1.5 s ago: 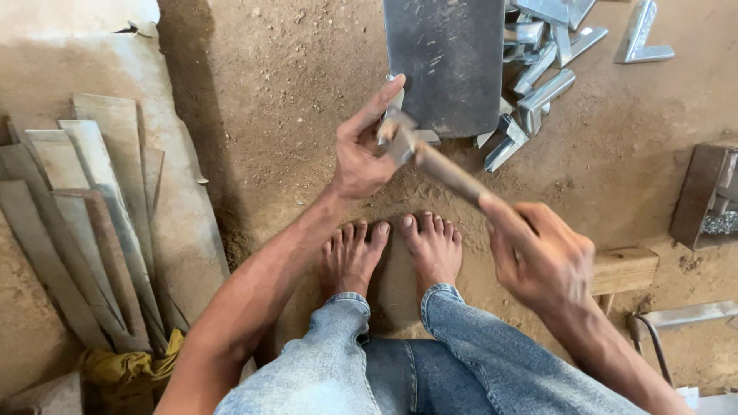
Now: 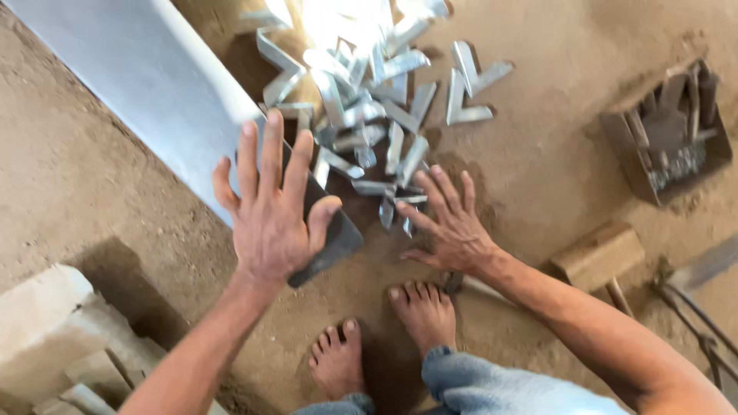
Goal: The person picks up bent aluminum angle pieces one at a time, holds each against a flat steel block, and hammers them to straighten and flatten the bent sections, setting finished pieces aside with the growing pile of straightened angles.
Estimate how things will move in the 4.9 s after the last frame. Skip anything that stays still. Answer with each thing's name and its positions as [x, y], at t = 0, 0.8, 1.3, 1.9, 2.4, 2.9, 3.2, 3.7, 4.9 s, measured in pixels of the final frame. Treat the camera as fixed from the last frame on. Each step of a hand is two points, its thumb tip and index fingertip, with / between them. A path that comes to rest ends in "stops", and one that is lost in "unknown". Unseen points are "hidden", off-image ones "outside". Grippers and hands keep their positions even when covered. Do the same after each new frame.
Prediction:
pointed dark steel stake block: hidden hidden hidden hidden outside outside outside [480, 150] [471, 154]
left hand: [336, 195]/[302, 136] [332, 185]/[304, 146] [282, 175]/[247, 151] outside outside outside outside [187, 333]/[118, 339] [385, 201]/[351, 193]
right hand: [397, 256]/[391, 195] [375, 158]/[336, 144] unknown

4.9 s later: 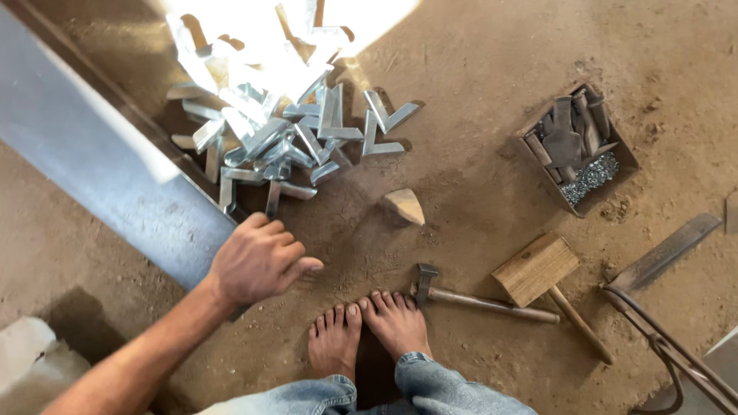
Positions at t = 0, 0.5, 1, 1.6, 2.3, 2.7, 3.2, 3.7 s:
wooden-handled metal hammer: [473, 301] [473, 301] [478, 308] [483, 317] [551, 323] [567, 280] [490, 236] [476, 265]
L-shaped aluminum angle piece: [372, 143] [372, 143] [372, 143] [372, 143] [421, 227] [420, 219] [412, 215] [420, 213]
left hand: [319, 260]/[289, 254] [316, 250]/[286, 252] [321, 238]/[300, 229] [404, 135]/[368, 115] [439, 245]/[439, 217] [433, 237]/[434, 201] [431, 234]/[433, 196] [418, 233]/[432, 195]
right hand: [370, 313]/[364, 294] [370, 312]/[363, 292] [380, 296]/[368, 272] [474, 328]/[486, 313] [540, 359]/[547, 346] [542, 318]/[546, 298] [510, 293]/[523, 293] [498, 279]/[510, 282]

